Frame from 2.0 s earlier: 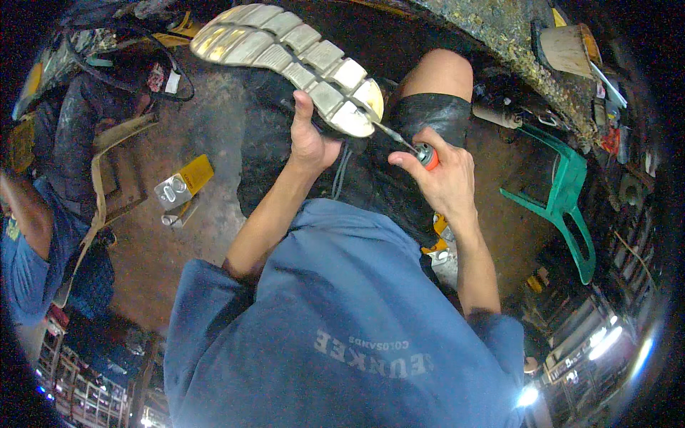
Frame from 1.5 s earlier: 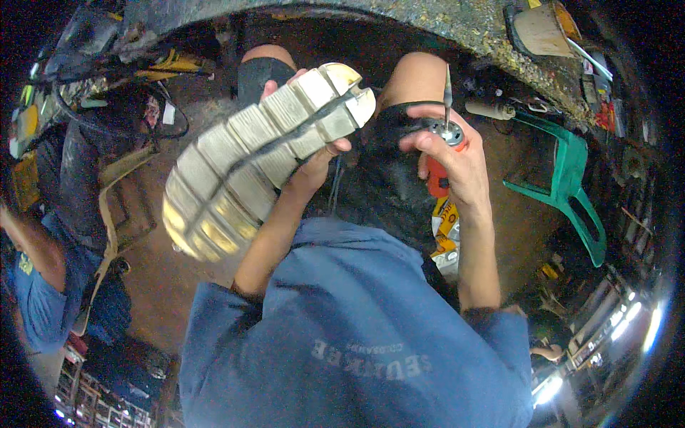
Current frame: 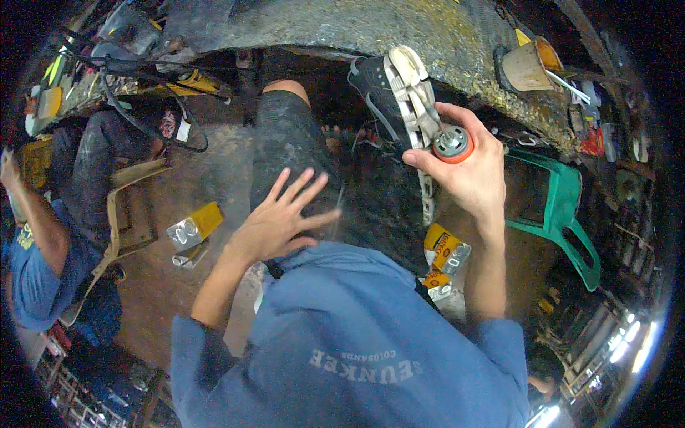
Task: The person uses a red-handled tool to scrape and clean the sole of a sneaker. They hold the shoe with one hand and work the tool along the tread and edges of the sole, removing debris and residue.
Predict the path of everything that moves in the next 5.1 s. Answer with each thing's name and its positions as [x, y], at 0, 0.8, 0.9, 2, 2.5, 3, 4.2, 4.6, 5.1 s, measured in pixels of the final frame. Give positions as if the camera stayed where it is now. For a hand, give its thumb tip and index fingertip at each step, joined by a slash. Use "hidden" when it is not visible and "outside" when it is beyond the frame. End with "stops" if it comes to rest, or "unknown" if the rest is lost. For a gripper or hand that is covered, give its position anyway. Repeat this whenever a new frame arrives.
black sneaker with white sole: [400, 109] [307, 149] [292, 148] [328, 143] [328, 144] [328, 143] [320, 137] stops
red-handled rotary tool: [453, 144] [489, 138] [491, 137] [392, 153] [386, 159] [403, 127] [380, 142] [375, 141] [372, 138]
left hand: [314, 240]/[334, 205] [186, 177]/[261, 101] [183, 186]/[245, 97] [295, 163]/[313, 112] [296, 161]/[314, 113] [279, 149]/[312, 111] [272, 131]/[314, 103] [281, 131]/[318, 106] [285, 130]/[319, 106]
right hand: [410, 158]/[434, 109] [442, 137]/[461, 102] [456, 129]/[469, 102] [355, 163]/[372, 122] [351, 173]/[361, 124] [358, 143]/[362, 90] [345, 152]/[357, 122] [337, 152]/[352, 123] [331, 152]/[353, 125]

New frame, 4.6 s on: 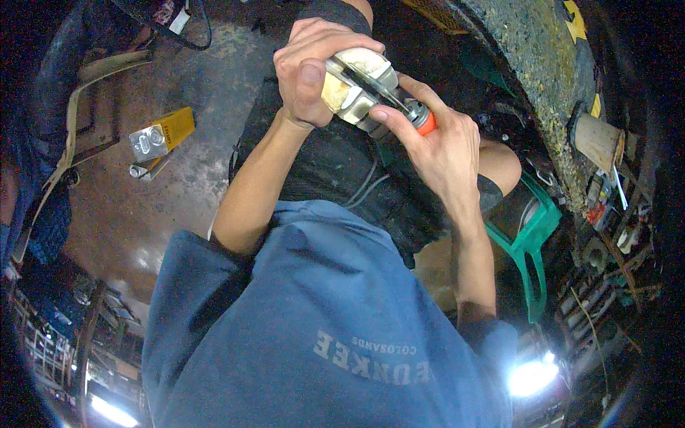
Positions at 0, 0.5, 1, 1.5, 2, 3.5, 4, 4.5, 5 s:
right hand: [372, 113]/[399, 84] [368, 111]/[399, 86] [369, 106]/[400, 87] [368, 102]/[396, 85] [367, 105]/[397, 85] [386, 107]/[408, 99] [382, 104]/[402, 99] [372, 108]/[399, 97] [372, 106]/[399, 97]

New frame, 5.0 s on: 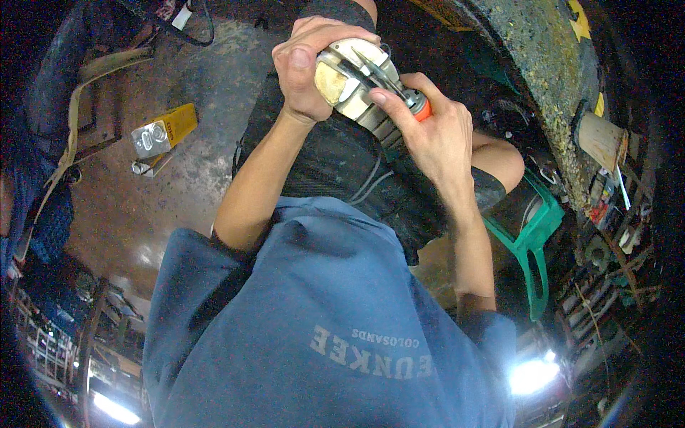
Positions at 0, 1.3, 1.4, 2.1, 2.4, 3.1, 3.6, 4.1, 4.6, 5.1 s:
black sneaker with white sole: [358, 85] [358, 85] [359, 85] [363, 86] [363, 86] [363, 85] [361, 85] [360, 85] [361, 88] [371, 93]
red-handled rotary tool: [418, 105] [419, 100] [419, 100] [428, 111] [425, 111] [428, 108] [421, 110] [420, 105] [425, 102] [457, 140]
left hand: [305, 52]/[369, 38] [310, 52]/[368, 39] [310, 52]/[369, 39] [325, 60]/[375, 45] [327, 59]/[375, 44] [323, 56]/[375, 43] [325, 56]/[374, 45] [324, 56]/[373, 45] [320, 54]/[365, 39] [292, 44]/[345, 31]
right hand: [369, 96]/[397, 88] [371, 89]/[395, 91] [369, 90]/[395, 91] [380, 98]/[407, 86] [375, 101]/[405, 87] [380, 95]/[406, 87] [371, 102]/[400, 88] [373, 99]/[399, 85] [390, 82]/[400, 83] [506, 97]/[457, 101]

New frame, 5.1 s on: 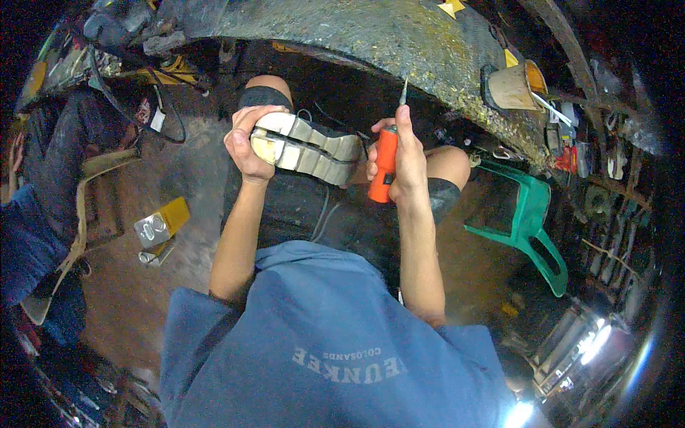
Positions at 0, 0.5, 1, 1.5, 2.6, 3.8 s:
black sneaker with white sole: [306, 149] [307, 147] [301, 136] [290, 144] [297, 122] [298, 127]
red-handled rotary tool: [385, 158] [399, 159] [401, 179] [330, 176] [339, 197] [333, 189]
left hand: [240, 129]/[277, 108] [236, 130]/[273, 106] [232, 138]/[258, 109] [279, 189]/[260, 123] [303, 160]/[280, 127] [308, 158]/[279, 130]
right hand: [406, 106]/[376, 129] [421, 109]/[395, 132] [392, 142]/[381, 151] [305, 159]/[308, 150] [307, 197]/[325, 171] [297, 190]/[323, 169]

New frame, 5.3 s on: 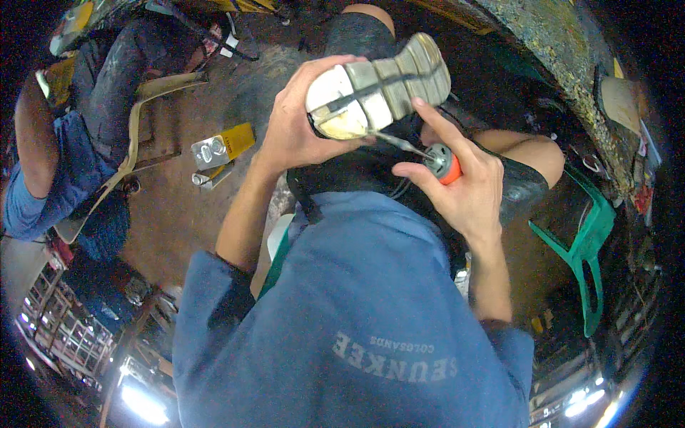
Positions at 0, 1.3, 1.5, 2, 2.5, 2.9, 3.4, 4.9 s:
black sneaker with white sole: [379, 91] [367, 101] [368, 101] [368, 101] [368, 100] stops
red-handled rotary tool: [442, 164] [417, 151] [412, 151] [412, 151] [402, 151] [398, 147] [406, 147] [409, 145]
left hand: [369, 131]/[348, 58] [350, 132]/[364, 72] [352, 132]/[365, 72] [352, 135]/[362, 71] [356, 133]/[362, 71] [357, 134]/[361, 70] stops
right hand: [399, 168]/[420, 105] [383, 162]/[388, 106] [376, 163]/[387, 107] [376, 162]/[388, 107] [364, 158]/[388, 106] [360, 154]/[389, 106] [371, 151]/[392, 107] [371, 152]/[385, 100]

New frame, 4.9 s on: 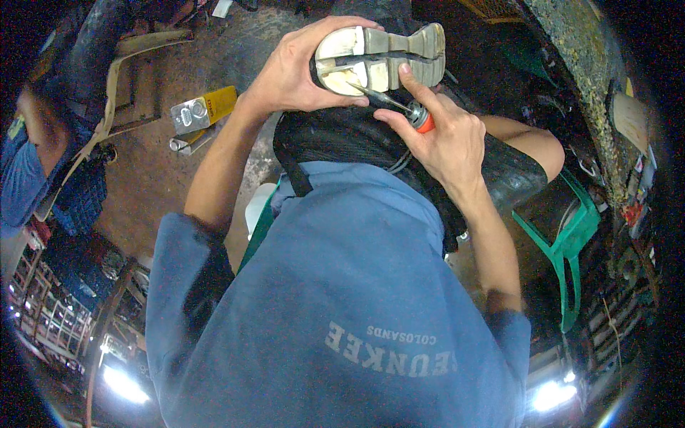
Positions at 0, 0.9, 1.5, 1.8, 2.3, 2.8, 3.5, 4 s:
black sneaker with white sole: [379, 59] [379, 58] [378, 58] [379, 59] [379, 60] [380, 60] [379, 58] [393, 58]
red-handled rotary tool: [420, 118] [415, 115] [421, 109] [416, 107] [413, 106] [412, 110] [413, 107] [437, 104]
left hand: [364, 102]/[377, 26] [362, 100]/[376, 27] [364, 100]/[376, 26] [365, 100]/[376, 26] [364, 99]/[378, 27] [363, 100]/[377, 29] [363, 96]/[376, 27] [382, 97]/[390, 28]
right hand: [376, 121]/[399, 67] [374, 120]/[398, 70] [378, 108]/[405, 70] [373, 107]/[402, 69] [370, 109]/[402, 71] [370, 115]/[401, 73] [366, 108]/[405, 72] [376, 103]/[415, 79]

